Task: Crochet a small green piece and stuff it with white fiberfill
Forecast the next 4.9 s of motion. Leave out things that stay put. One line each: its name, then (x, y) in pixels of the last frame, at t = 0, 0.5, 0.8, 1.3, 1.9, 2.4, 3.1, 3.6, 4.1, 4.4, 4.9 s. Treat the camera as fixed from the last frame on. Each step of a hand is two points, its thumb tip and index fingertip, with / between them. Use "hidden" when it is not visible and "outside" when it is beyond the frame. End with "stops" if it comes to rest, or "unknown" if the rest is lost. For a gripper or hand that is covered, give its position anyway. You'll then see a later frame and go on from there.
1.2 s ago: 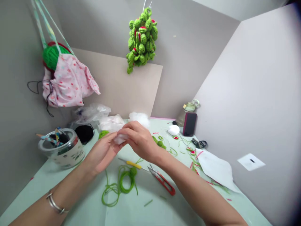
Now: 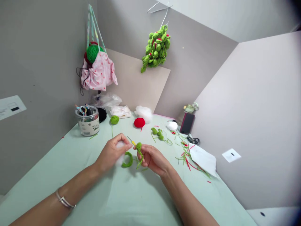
small tuft of white fiberfill: (120, 151) (123, 151) (123, 148) (126, 152) (126, 146) (137, 154) (136, 160) (134, 162) (131, 158) (131, 158) (137, 157)
small green crochet piece: (139, 147) (133, 148) (132, 146) (135, 151) (136, 150) (137, 149) (137, 148) (134, 150) (138, 152) hidden hidden
left hand: (133, 144)/(129, 147) (132, 149)/(130, 149) (130, 149)/(127, 149) (134, 153)/(130, 154) (125, 136)/(133, 137) (138, 153)/(142, 149) (140, 153)/(136, 149) (135, 154)/(131, 153) (136, 151)/(132, 150) (137, 152)/(132, 151) (140, 153)/(136, 153)
right hand: (139, 147)/(137, 152) (133, 152)/(134, 159) (135, 149)/(136, 157) (138, 148)/(142, 146) (137, 155)/(142, 161) (140, 153)/(142, 159) (140, 153)/(144, 160) (139, 155)/(141, 162) (137, 158)/(142, 160) (135, 157)/(139, 160) (140, 153)/(144, 157)

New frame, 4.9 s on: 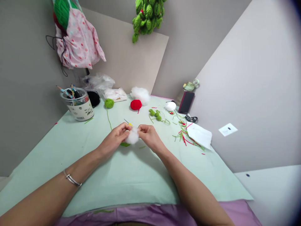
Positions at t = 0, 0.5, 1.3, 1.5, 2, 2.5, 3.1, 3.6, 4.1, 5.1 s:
small tuft of white fiberfill: (132, 136) (128, 137) (131, 139) (129, 140) (131, 139) (128, 141) (129, 141) (129, 141) (130, 141) (127, 138)
right hand: (135, 132)/(140, 136) (133, 136)/(137, 140) (135, 135)/(139, 138) (133, 138)/(137, 140) (136, 133)/(141, 137) (132, 138)/(137, 140) (133, 137)/(137, 140) (133, 137)/(138, 139) (133, 138)/(136, 142) (130, 141)/(134, 142)

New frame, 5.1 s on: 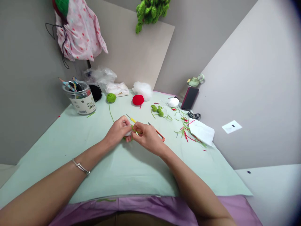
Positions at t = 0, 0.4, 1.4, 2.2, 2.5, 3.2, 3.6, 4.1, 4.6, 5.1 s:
left hand: (135, 129)/(129, 126) (139, 128)/(131, 126) (140, 129)/(132, 128) (135, 122)/(131, 125) (138, 128)/(129, 125) (138, 128)/(130, 124) (135, 128)/(130, 125) (139, 128)/(131, 125) (136, 126)/(133, 125) (139, 129)/(132, 126)
right hand: (132, 136)/(136, 136) (137, 127)/(142, 132) (136, 124)/(141, 133) (136, 127)/(140, 133) (136, 127)/(139, 133) (139, 128)/(140, 133) (133, 133)/(133, 135) (137, 126)/(139, 133) (135, 130)/(137, 134) (135, 130)/(137, 137)

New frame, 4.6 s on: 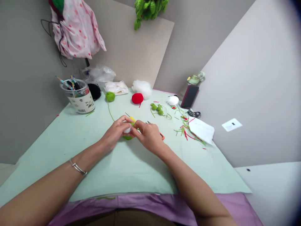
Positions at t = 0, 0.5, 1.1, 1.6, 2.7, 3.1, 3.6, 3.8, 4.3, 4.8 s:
small tuft of white fiberfill: (127, 129) (128, 126) (134, 125) (128, 124) (126, 122) (130, 124) (130, 126) (129, 127) (135, 124) (141, 121)
left hand: (135, 124)/(133, 124) (138, 128)/(132, 124) (139, 125)/(141, 127) (135, 127)/(133, 123) (134, 126)/(128, 121) (132, 119)/(133, 120) (134, 124)/(127, 121) (134, 121)/(129, 121) (136, 125)/(128, 122) (139, 123)/(135, 122)
right hand: (134, 129)/(136, 133) (134, 129)/(136, 135) (137, 125)/(141, 130) (133, 131)/(135, 136) (132, 131)/(130, 135) (135, 125)/(136, 132) (132, 129)/(131, 135) (134, 126)/(135, 131) (133, 129)/(133, 135) (140, 119)/(143, 128)

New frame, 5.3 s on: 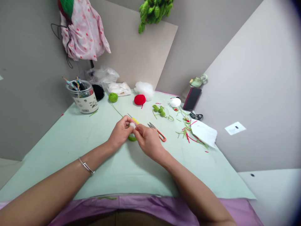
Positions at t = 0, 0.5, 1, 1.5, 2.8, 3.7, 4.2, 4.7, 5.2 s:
small green crochet piece: (136, 123) (132, 122) (131, 123) (135, 120) (126, 113) (130, 118) (126, 116) (124, 115) (128, 118)
yellow-handled crochet hook: (135, 121) (135, 121) (135, 121) (135, 121) (135, 121) (139, 121) (147, 120) (135, 130) (135, 136)
left hand: (138, 127)/(134, 124) (137, 125)/(137, 121) (134, 126)/(133, 122) (137, 122)/(135, 118) (129, 116)/(130, 112) (133, 121)/(134, 116) (130, 118)/(130, 114) (128, 116)/(127, 112) (131, 120)/(131, 118)
right hand: (136, 130)/(137, 137) (135, 124)/(138, 133) (133, 132)/(136, 135) (135, 125)/(137, 135) (154, 130)/(150, 127) (141, 125)/(138, 122) (145, 122)/(141, 114) (135, 128)/(129, 127) (130, 128)/(126, 129)

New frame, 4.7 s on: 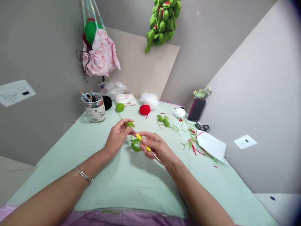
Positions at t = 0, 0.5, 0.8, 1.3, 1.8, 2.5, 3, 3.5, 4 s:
small green crochet piece: (130, 125) (134, 128) (134, 130) (123, 119) (138, 130) (140, 132) (139, 133) (141, 134) (140, 136)
yellow-handled crochet hook: (143, 142) (142, 147) (137, 153) (143, 151) (147, 141) (152, 131) stops
left hand: (134, 126)/(133, 122) (137, 130)/(137, 129) (135, 132)/(138, 131) (128, 122)/(128, 118) (141, 132)/(144, 128) (145, 134)/(142, 130) (141, 136)/(139, 132) (146, 136)/(144, 134) (142, 136)/(141, 137)
right hand: (140, 139)/(135, 137) (136, 139)/(132, 139) (133, 147)/(130, 146) (137, 142)/(131, 142) (142, 138)/(137, 127) (141, 135)/(146, 141) (141, 140)/(141, 145) (143, 134)/(146, 141) (139, 141)/(145, 143)

